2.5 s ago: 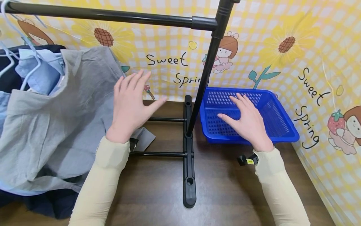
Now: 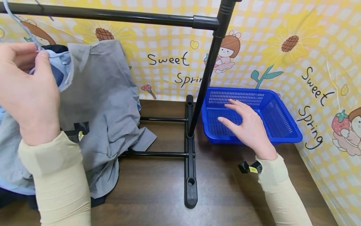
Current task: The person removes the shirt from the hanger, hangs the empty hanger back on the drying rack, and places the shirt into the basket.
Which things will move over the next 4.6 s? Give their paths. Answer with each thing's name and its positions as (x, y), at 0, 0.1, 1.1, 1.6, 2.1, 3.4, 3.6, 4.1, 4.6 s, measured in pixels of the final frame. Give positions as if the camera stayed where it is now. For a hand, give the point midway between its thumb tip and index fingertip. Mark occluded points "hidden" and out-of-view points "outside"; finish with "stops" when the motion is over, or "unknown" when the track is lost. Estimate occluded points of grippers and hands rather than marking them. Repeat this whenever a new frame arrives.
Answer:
gray shirt: (87, 113) (91, 112) hidden hidden (198, 149) (191, 165) stops
light blue wire hanger: (42, 51) (43, 50) hidden hidden (147, 99) (191, 122) (191, 122) (194, 122) (196, 119)

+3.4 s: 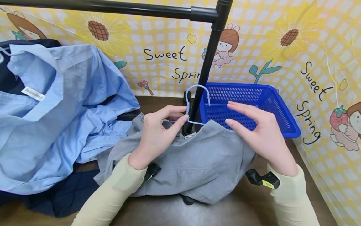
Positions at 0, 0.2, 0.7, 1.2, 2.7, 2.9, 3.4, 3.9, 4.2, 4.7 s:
light blue wire hanger: (188, 119) (189, 119) (192, 120) (194, 116) (192, 116) (190, 117) (196, 121) (202, 122) (209, 119) (215, 118)
left hand: (181, 113) (182, 114) (185, 114) (180, 113) (161, 123) (159, 125) (164, 129) (169, 131) (164, 129) (157, 129)
right hand: (221, 114) (212, 121) (206, 126) (209, 126) (210, 128) (209, 129) (203, 129) (200, 128) (206, 125) (213, 123)

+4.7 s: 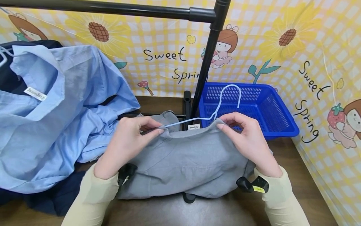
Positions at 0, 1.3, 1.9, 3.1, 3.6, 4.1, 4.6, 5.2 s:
light blue wire hanger: (214, 117) (222, 117) (229, 117) (226, 118) (227, 118) (230, 114) stops
left hand: (157, 128) (159, 129) (147, 130) (154, 134) (147, 141) (149, 138) (144, 141) (145, 130)
right hand: (212, 122) (215, 120) (222, 116) (223, 115) (224, 113) (227, 111) (228, 110) (231, 106)

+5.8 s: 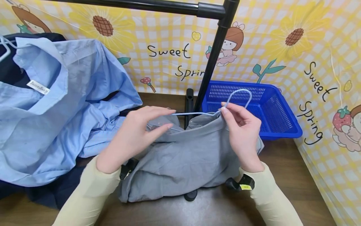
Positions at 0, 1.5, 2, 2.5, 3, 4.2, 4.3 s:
gray shirt: (185, 158) (181, 161) (176, 161) stops
light blue wire hanger: (217, 113) (165, 113) (123, 104) (68, 77) (47, 48) (62, 54) (62, 54)
left hand: (167, 119) (149, 110) (108, 99) (44, 79) (19, 50) (32, 52) (32, 49)
right hand: (216, 107) (202, 120) (206, 122) (207, 123) (206, 126) (205, 129) (205, 129)

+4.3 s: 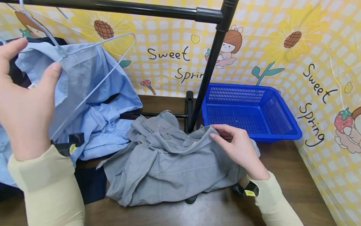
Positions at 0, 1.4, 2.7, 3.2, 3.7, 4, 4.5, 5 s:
gray shirt: (175, 162) (169, 151) (176, 143) (226, 115) (278, 90) (258, 99) (250, 111) (249, 112)
left hand: (35, 52) (153, 133) (162, 140) (195, 121) (238, 94) (233, 98) (233, 108) unknown
right hand: (204, 131) (183, 154) (187, 143) (234, 133) unknown

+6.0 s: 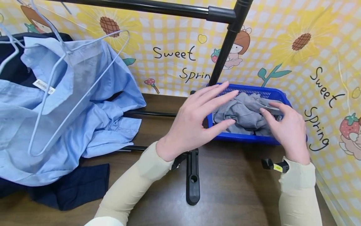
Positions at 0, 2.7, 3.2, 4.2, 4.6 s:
gray shirt: (248, 114) (270, 116) stops
right hand: (258, 105) (167, 11) (169, 6) unknown

